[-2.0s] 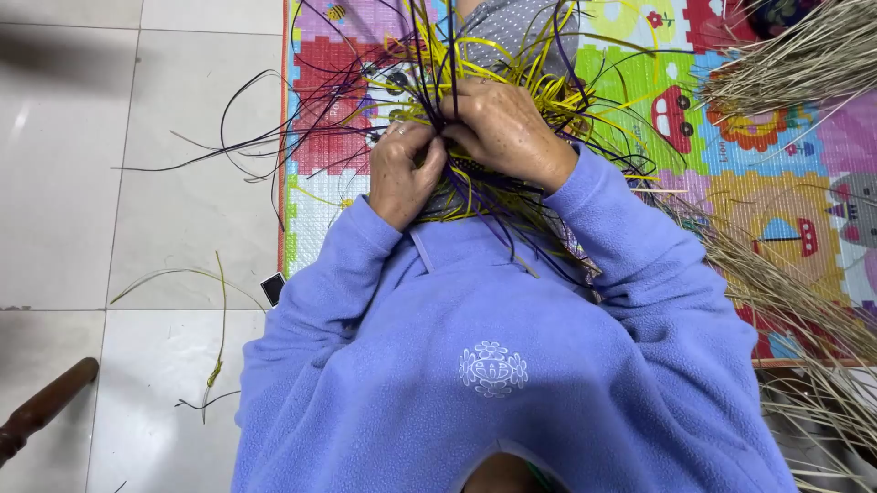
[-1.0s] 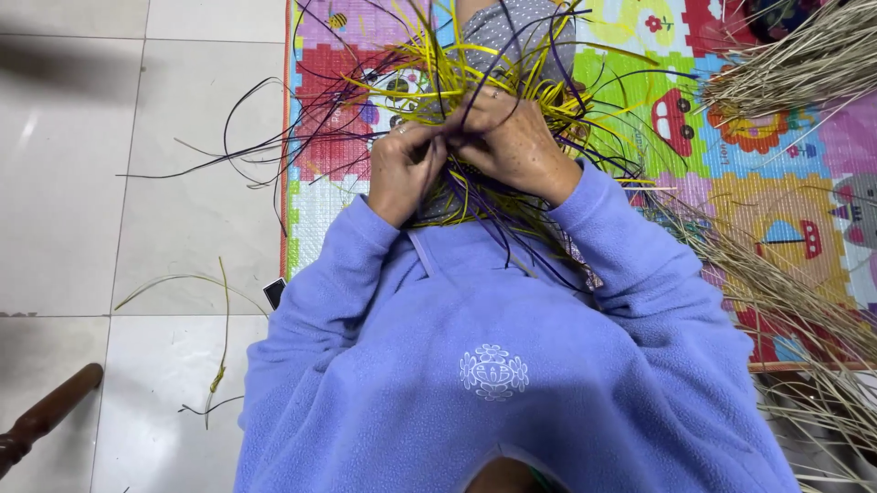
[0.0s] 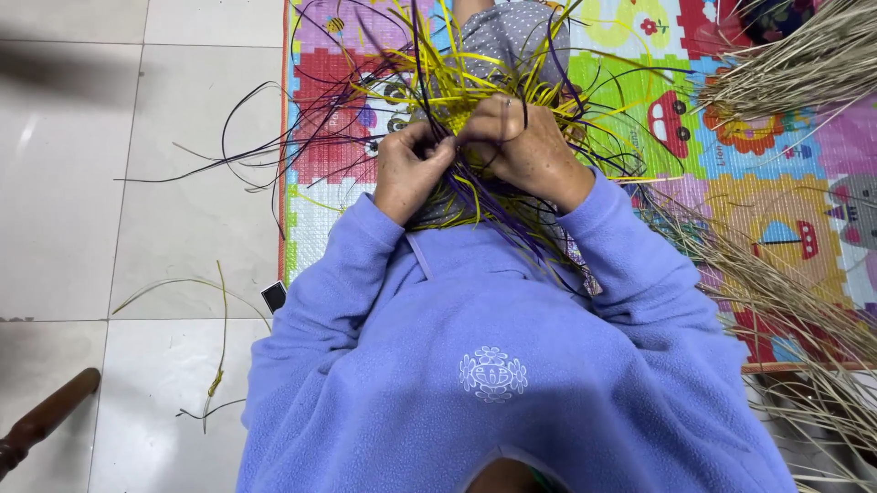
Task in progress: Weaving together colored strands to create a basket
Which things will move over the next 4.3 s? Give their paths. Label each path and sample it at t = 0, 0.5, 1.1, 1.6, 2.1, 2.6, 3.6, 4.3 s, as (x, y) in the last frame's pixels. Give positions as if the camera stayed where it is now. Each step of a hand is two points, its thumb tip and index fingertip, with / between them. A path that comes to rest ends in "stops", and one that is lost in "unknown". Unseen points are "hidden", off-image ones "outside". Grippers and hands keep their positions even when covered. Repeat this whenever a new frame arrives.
left hand: (449, 145)/(441, 152) (460, 154)/(440, 151) (455, 153)/(435, 160) (463, 157)/(447, 149) (457, 156)/(444, 146) stops
right hand: (471, 140)/(469, 142) (470, 165)/(472, 133) (460, 172)/(465, 138) (463, 172)/(458, 139) (466, 168)/(454, 134) (468, 148)/(454, 134) (470, 141)/(469, 135) (460, 146)/(462, 144)

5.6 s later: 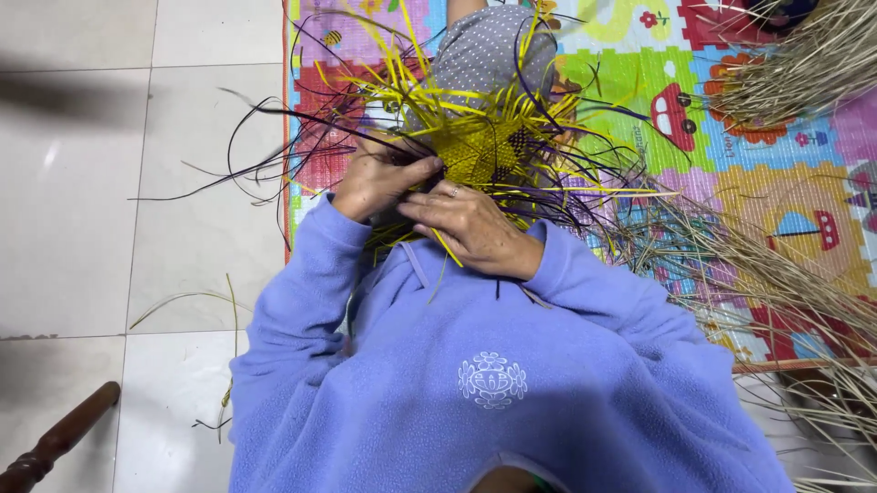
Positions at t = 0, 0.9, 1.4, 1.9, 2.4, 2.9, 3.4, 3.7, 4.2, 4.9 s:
left hand: (439, 166)/(435, 159) (417, 165)/(421, 170) (424, 163)/(428, 164) (421, 162)/(419, 171) (420, 164)/(423, 164) (422, 163)/(426, 165) (426, 165)/(429, 159) (415, 163)/(426, 156) (418, 158)/(429, 158) (420, 155)/(424, 156)
right hand: (416, 226)/(398, 212) (459, 169)/(454, 139) (462, 159)/(456, 152) (453, 153)/(448, 142) (449, 168)/(441, 143) (417, 108)/(416, 101) (439, 146)/(434, 141) (432, 141)/(428, 141) (436, 144)/(431, 148) (437, 144)/(438, 143)

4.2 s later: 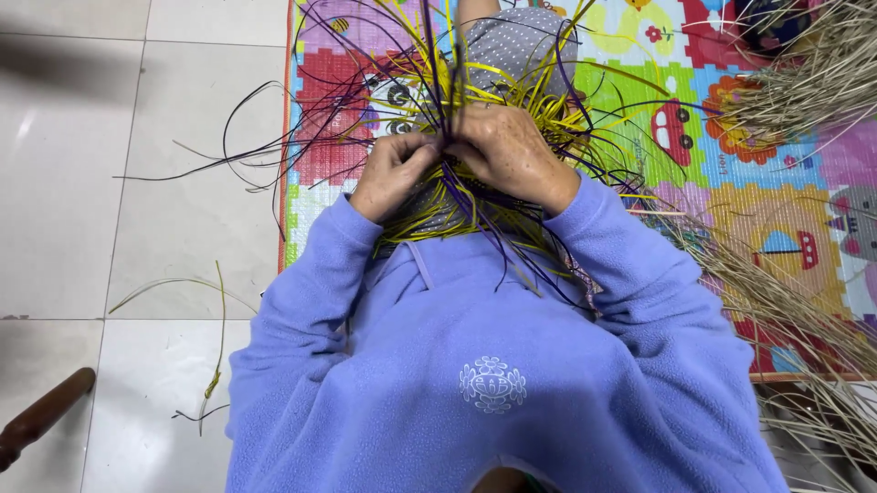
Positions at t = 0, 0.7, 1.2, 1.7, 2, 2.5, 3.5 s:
yellow and purple partly woven basket: (476, 152) (477, 154) (478, 155) (477, 155) (479, 155) (477, 156) (502, 159)
left hand: (433, 156)/(443, 156) (438, 153)/(441, 154) (442, 157)/(440, 156) (442, 155)/(443, 156) (446, 157)/(444, 159) (444, 154)/(447, 147) (458, 160)/(452, 167)
right hand: (455, 143)/(451, 147) (456, 143)/(457, 142) (449, 141)/(449, 143) (464, 159)/(465, 151) (462, 144)/(458, 140) (455, 143)/(451, 127) (634, 400)/(642, 380)

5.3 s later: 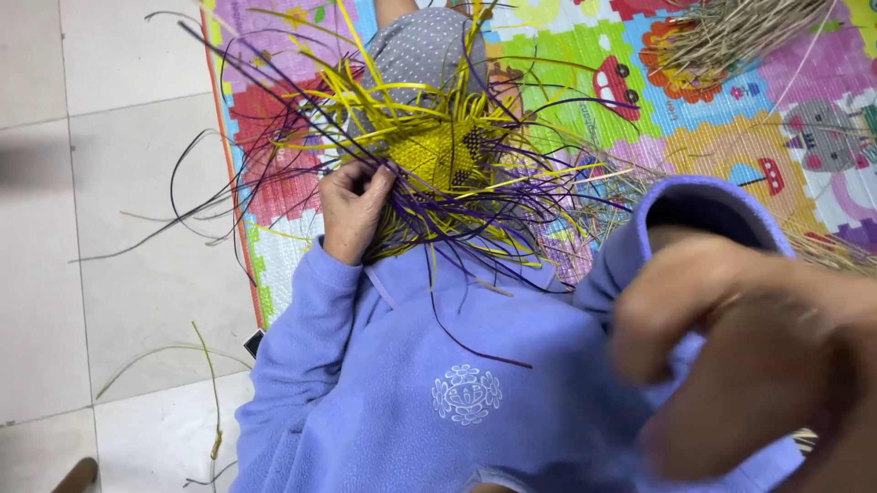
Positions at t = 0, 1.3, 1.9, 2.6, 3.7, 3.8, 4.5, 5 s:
yellow and purple partly woven basket: (432, 163) (400, 167) (412, 162) (404, 168) stops
left hand: (387, 171)/(386, 179) (379, 177)/(372, 189) (373, 175)/(368, 176) (381, 173)/(365, 176) (352, 188)/(351, 187) (352, 190)/(353, 188) (362, 185)/(367, 187) (367, 186)/(370, 189)
right hand: outside (397, 154)/(384, 118) (682, 135)/(677, 154) (381, 167)/(365, 158) (391, 182)/(372, 172) (397, 180)/(375, 159) (386, 198)/(372, 159) (389, 187)/(398, 170)

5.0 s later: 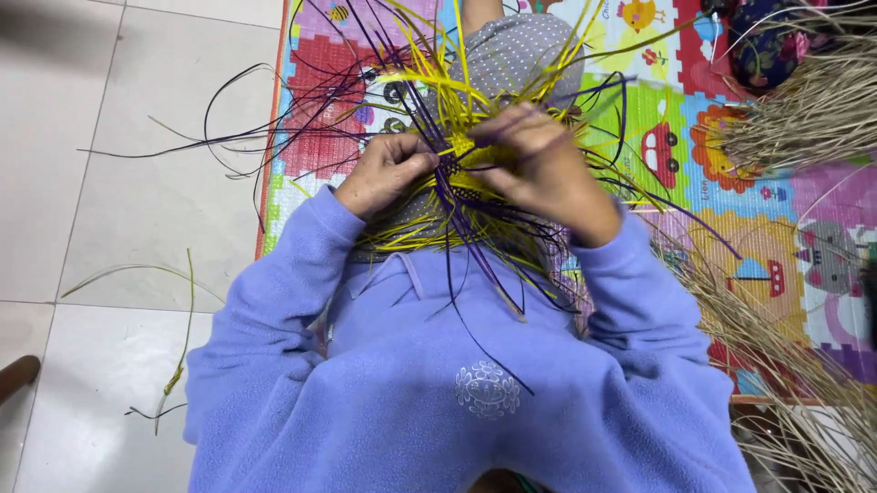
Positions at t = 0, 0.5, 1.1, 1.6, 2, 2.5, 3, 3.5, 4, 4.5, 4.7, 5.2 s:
yellow and purple partly woven basket: (477, 164) (474, 163) (475, 162) (477, 163) (476, 163) (478, 163) (480, 161) (478, 162) (475, 160) (478, 161) (485, 159) (495, 159)
left hand: (431, 166)/(433, 169) (428, 164)/(428, 171) (430, 163)/(421, 172) (431, 156)/(430, 162) (431, 156)/(433, 159) (433, 153)/(441, 135) (449, 156)/(430, 165) (449, 151)/(435, 139) (442, 151)/(439, 143) (437, 140)/(433, 145) (439, 146)/(436, 151) (448, 135)/(435, 149)
right hand: (471, 173)/(485, 159) (439, 144)/(440, 139) (436, 122)/(433, 114) (449, 140)/(449, 135) (447, 141)/(444, 139) (455, 140)/(457, 130) (446, 113)/(439, 116) (463, 148)/(449, 140) (456, 148)/(453, 139) (448, 164)/(457, 158) (425, 189)/(433, 183) (388, 300)/(388, 297)

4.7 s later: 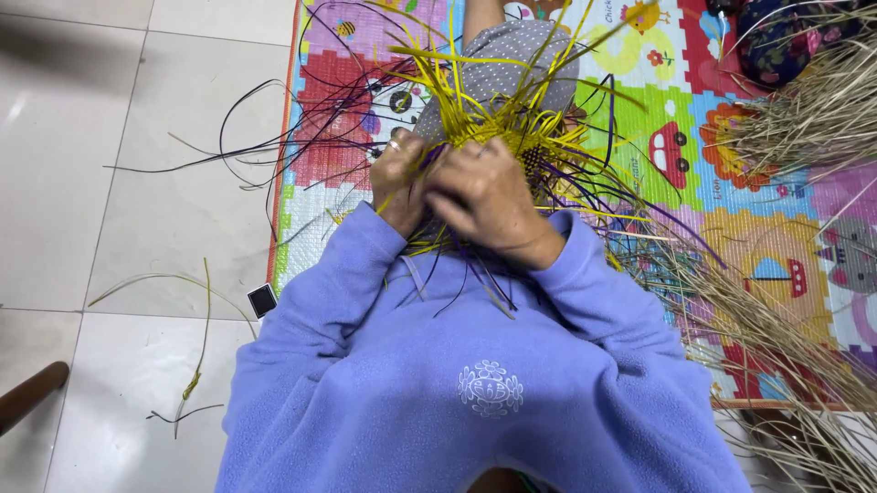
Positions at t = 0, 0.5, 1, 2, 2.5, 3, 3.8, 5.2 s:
left hand: (442, 153)/(439, 158) (450, 142)/(439, 156) (450, 161)/(441, 156) (420, 142)/(433, 143) (449, 148)/(446, 157) (434, 151)/(437, 153) (431, 150)/(442, 153) (441, 144)/(443, 145)
right hand: (428, 195)/(436, 189) (392, 302)/(392, 299) (487, 165)/(481, 156) (461, 125)/(461, 115) (469, 125)/(471, 115) (461, 163)/(459, 143) (456, 140)/(456, 129) (457, 146)/(454, 142)

